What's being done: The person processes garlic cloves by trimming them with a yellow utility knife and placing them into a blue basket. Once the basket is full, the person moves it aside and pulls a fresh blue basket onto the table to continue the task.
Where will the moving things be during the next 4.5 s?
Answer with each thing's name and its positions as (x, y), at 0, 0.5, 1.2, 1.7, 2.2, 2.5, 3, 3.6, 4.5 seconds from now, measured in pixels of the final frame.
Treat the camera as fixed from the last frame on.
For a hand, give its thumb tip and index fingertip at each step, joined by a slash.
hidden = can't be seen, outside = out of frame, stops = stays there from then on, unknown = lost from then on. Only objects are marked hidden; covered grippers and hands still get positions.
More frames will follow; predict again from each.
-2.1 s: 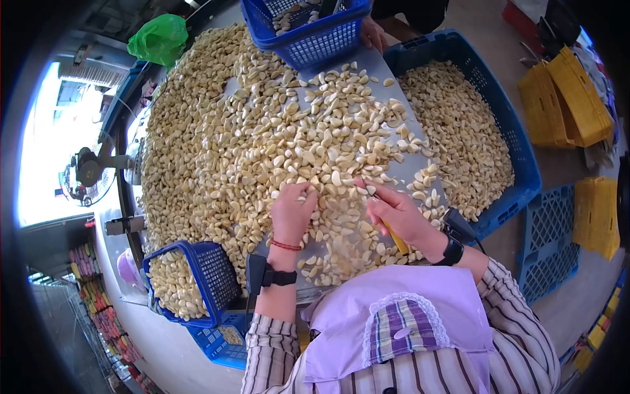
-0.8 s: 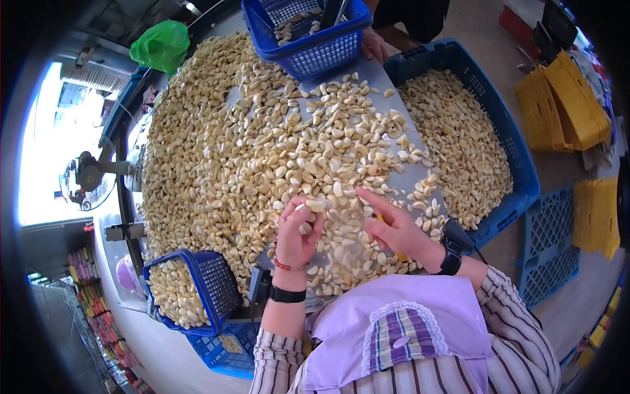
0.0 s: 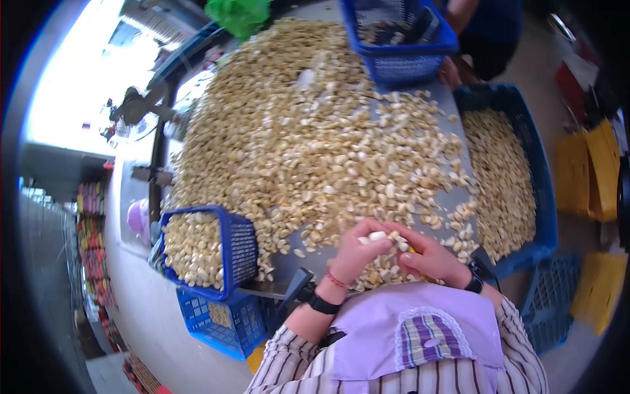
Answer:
yellow utility knife: (411, 250) (388, 268) (407, 269) (420, 264) (417, 253) (393, 257) (397, 254) (386, 246) (399, 261)
small blue basket of garlic: (206, 250) (206, 250) (206, 250) (206, 250) (206, 250) (206, 250) (206, 250) (203, 249) (187, 245)
handful of garlic cloves: (382, 237) (368, 257) (175, 259) hidden hidden hidden hidden hidden hidden
left hand: (388, 239)/(386, 231) (374, 259)/(369, 258) (185, 255)/(178, 251) (274, 222)/(269, 216) (276, 193)/(273, 190) (283, 196)/(287, 193) (266, 174)/(263, 168) (215, 267)/(234, 252) (311, 198)/(305, 199)
right hand: (400, 260)/(386, 227) (385, 271)/(372, 240) (406, 240)/(397, 219) (415, 231)/(407, 213) (406, 222)/(398, 211) (383, 226)/(379, 213) (388, 227)/(382, 213) (375, 217)/(370, 207) (391, 230)/(386, 217)

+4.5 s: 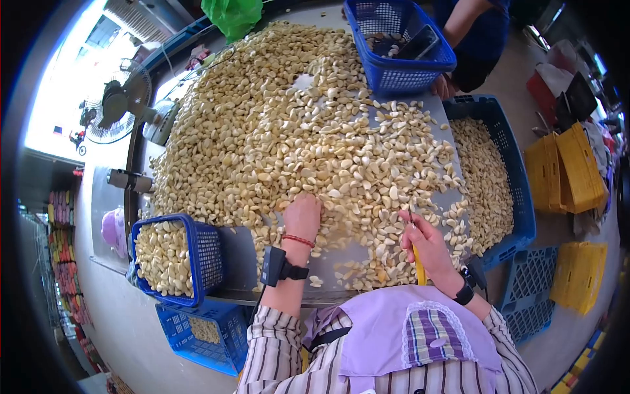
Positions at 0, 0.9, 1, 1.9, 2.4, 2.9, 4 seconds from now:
yellow utility knife: (417, 254) (403, 261) (410, 253) (415, 259) (427, 246) (423, 246) (414, 250)
handful of garlic cloves: hidden (358, 243) (344, 227) (373, 240) hidden hidden hidden
left hand: (318, 201)/(311, 203) (356, 244)/(354, 248) (327, 218)/(337, 227) (370, 242)/(371, 236) (351, 187)/(347, 181) (323, 157)/(319, 155) (290, 213)/(300, 201)
right hand: (410, 227)/(401, 216) (387, 241)/(376, 221) (395, 231)/(385, 213) (397, 233)/(386, 215) (420, 221)/(409, 204) (415, 217)/(405, 202) (407, 221)/(399, 211)

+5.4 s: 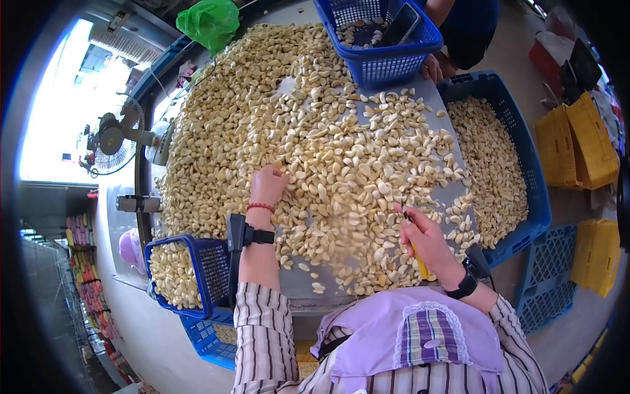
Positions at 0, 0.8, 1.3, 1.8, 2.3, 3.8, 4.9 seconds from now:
yellow utility knife: (415, 248) (389, 254) (386, 271) (410, 253) (392, 242) (418, 245) (370, 253)
handful of garlic cloves: hidden (353, 229) (336, 255) (315, 197) (342, 228) (181, 268) hidden
left hand: (284, 176)/(278, 173) (352, 235)/(341, 229) (317, 252)/(328, 248) (325, 195)/(324, 190) (354, 228)/(357, 220) (173, 270)/(170, 265) (304, 250)/(295, 245)
right hand: (405, 224)/(396, 211) (367, 248)/(357, 216) (366, 258)/(348, 236) (393, 225)/(382, 208) (377, 248)/(372, 211) (409, 217)/(396, 198) (355, 258)/(349, 228)

